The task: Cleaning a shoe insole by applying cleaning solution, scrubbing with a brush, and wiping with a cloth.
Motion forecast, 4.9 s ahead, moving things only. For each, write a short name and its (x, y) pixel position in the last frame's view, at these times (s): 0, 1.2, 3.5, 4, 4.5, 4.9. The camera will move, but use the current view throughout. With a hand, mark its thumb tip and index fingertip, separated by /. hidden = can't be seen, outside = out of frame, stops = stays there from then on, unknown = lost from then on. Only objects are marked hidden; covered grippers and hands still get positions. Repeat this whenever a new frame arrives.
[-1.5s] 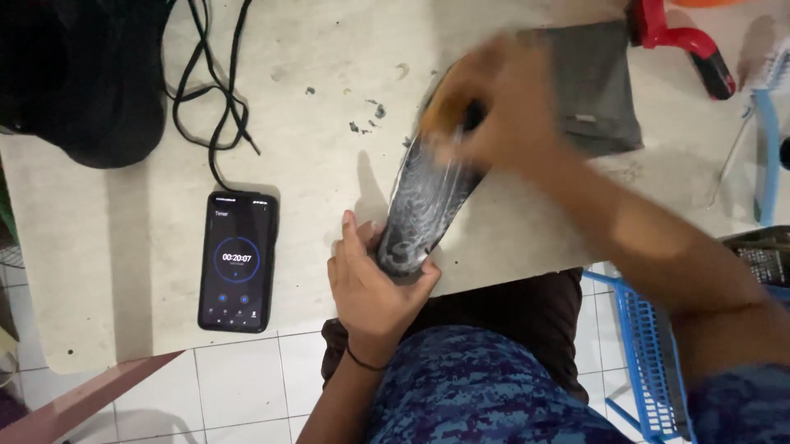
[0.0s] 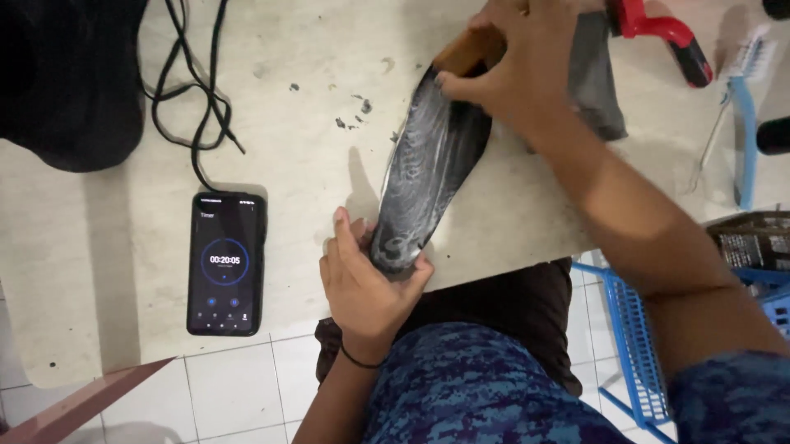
wooden scrub brush: (469, 53) (441, 84) (451, 106) (489, 63) (464, 93) (466, 106)
right hand: (441, 82)/(474, 31) (425, 108)/(445, 58) (456, 133)/(444, 84) (485, 105)/(490, 53) (469, 136)/(467, 84) (471, 140)/(465, 91)

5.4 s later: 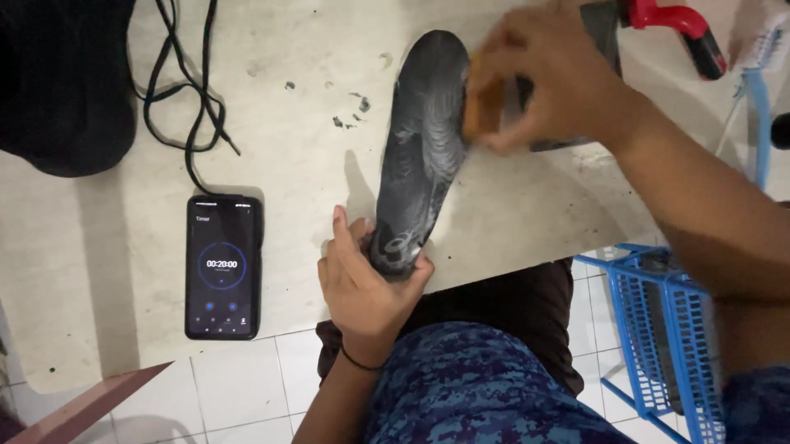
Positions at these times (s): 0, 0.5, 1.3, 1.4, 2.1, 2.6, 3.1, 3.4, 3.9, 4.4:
black shoe insole: (421, 153) (406, 153) (405, 155) (409, 158) (412, 159) (415, 145) (414, 138) (411, 129) (408, 119) (405, 122)
wooden scrub brush: (485, 101) (424, 142) (398, 153) (433, 148) (426, 202) (448, 139) (423, 208) (417, 196) (442, 201) (434, 215)
left hand: (417, 249)/(337, 216) (420, 249)/(336, 216) (413, 249)/(335, 218) (414, 250)/(335, 219) (424, 256)/(336, 222) (421, 260)/(349, 225) (413, 259)/(347, 224) (432, 269)/(348, 224) (439, 272)/(362, 223) (438, 271)/(352, 223)
right hand: (483, 155)/(471, 106) (433, 175)/(419, 127) (399, 176)/(386, 134) (426, 176)/(414, 131) (429, 237)/(412, 191) (450, 182)/(440, 133) (431, 238)/(417, 191) (423, 229)/(408, 183) (442, 254)/(426, 202) (434, 255)/(417, 208)

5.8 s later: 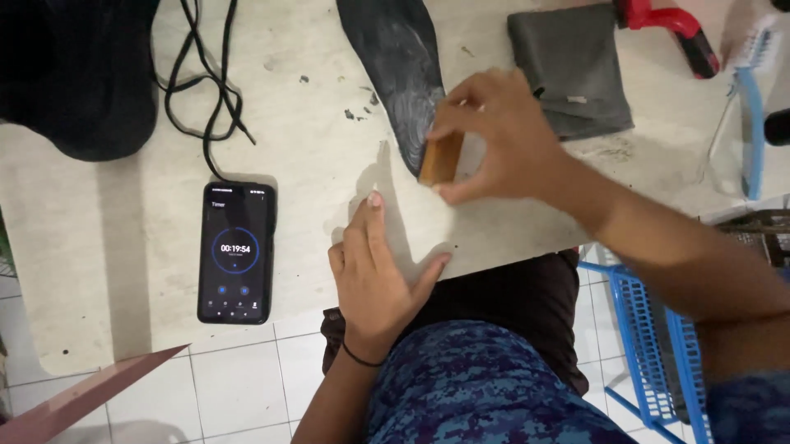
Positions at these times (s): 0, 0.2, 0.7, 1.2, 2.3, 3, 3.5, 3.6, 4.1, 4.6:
black shoe insole: (405, 68) (408, 88) (417, 89) (432, 135) (414, 146) (414, 142) (425, 137) (429, 136) (424, 145) (424, 144)
wooden scrub brush: (442, 150) (474, 143) (516, 40) (501, 69) (430, 154) (409, 128) (430, 89) (441, 23) (417, 105) (447, 22)
left hand: (448, 252)/(374, 200) (450, 253)/(377, 201) (480, 240)/(380, 186) (454, 221)/(375, 185) (430, 236)/(366, 233) (436, 231)/(371, 227) (438, 226)/(377, 223) stops
right hand: (445, 196)/(433, 144) (478, 187)/(467, 126) (564, 57)/(519, 15) (513, 108)/(502, 49) (429, 181)/(423, 129) (417, 154)/(412, 106) (429, 120)/(420, 76) (424, 72)/(433, 27) (415, 126)/(414, 78) (439, 70)/(439, 20)

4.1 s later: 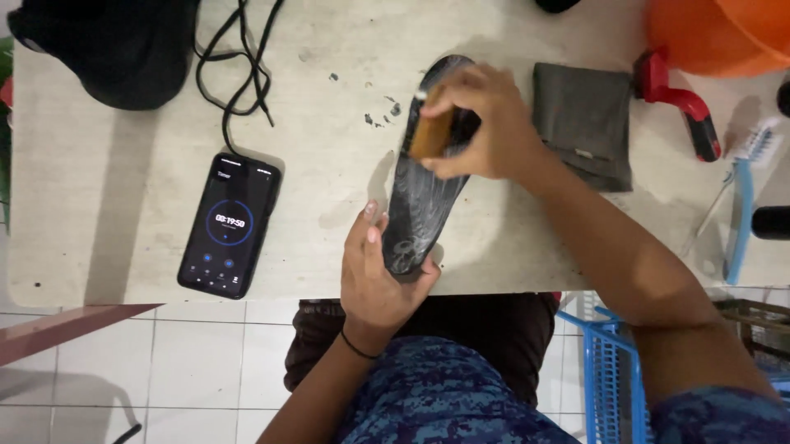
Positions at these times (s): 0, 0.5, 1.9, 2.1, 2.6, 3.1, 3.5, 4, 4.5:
wooden scrub brush: (433, 128) (476, 60) (478, 102) (458, 188) (483, 89) (461, 103) (442, 116) (441, 151) (433, 223)
right hand: (427, 147)/(436, 103) (461, 101)/(470, 56) (457, 149)/(468, 103) (459, 211)/(450, 172) (460, 126)/(469, 97) unknown

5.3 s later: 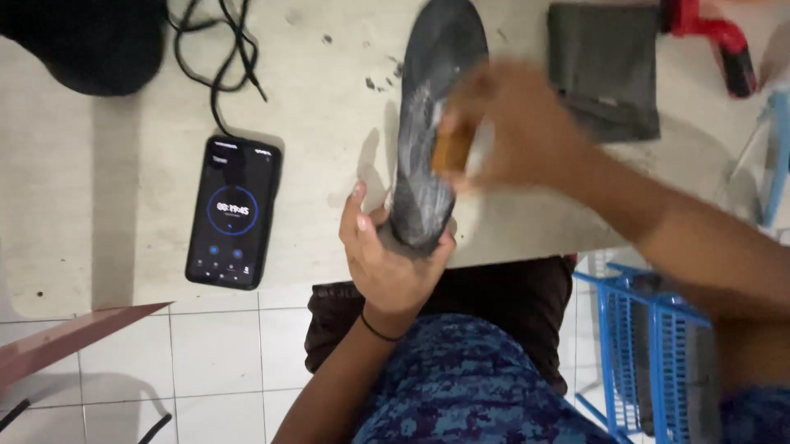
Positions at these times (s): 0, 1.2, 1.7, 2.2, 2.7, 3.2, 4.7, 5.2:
wooden scrub brush: (454, 141) (427, 163) (457, 143) (466, 23) (412, 130) (462, 99) (432, 135) (433, 165)
right hand: (441, 201)/(438, 153) (425, 192)/(422, 140) (452, 168)/(446, 131) (449, 74)/(455, 31) (407, 148)/(400, 133) (441, 161)/(443, 111) (430, 175)/(425, 117) (431, 190)/(415, 146)

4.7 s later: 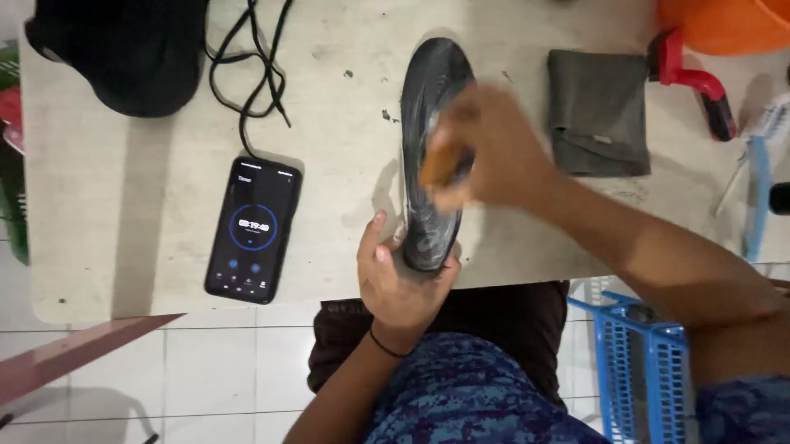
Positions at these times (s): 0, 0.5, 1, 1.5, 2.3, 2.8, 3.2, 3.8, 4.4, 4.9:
black shoe insole: (434, 153) (446, 161) (443, 153) (446, 157) (446, 157) (446, 157) (446, 157) (446, 157) (440, 158) (436, 175)
wooden scrub brush: (444, 160) (446, 188) (528, 85) (522, 94) stops
gray cloth: (599, 113) (599, 113) (599, 113) (594, 99) (553, 323) (586, 347) (583, 358) (504, 356) (402, 232) (418, 245)
left hand: (453, 247)/(378, 250) (462, 255)/(378, 252) (449, 246)/(382, 249) (479, 270)/(396, 269) outside outside/(593, 385) outside/(593, 391) (523, 366)/(485, 321) (371, 343)/(360, 325) (391, 351)/(385, 324)
right hand: (442, 197)/(439, 143) (443, 211)/(429, 170) (507, 127)/(512, 78) (561, 147)/(579, 87) (598, 366)/(568, 340) (652, 390)/(611, 360) (634, 407)/(592, 357) (547, 401)/(519, 341) (378, 296)/(387, 236) (430, 287)/(416, 257)

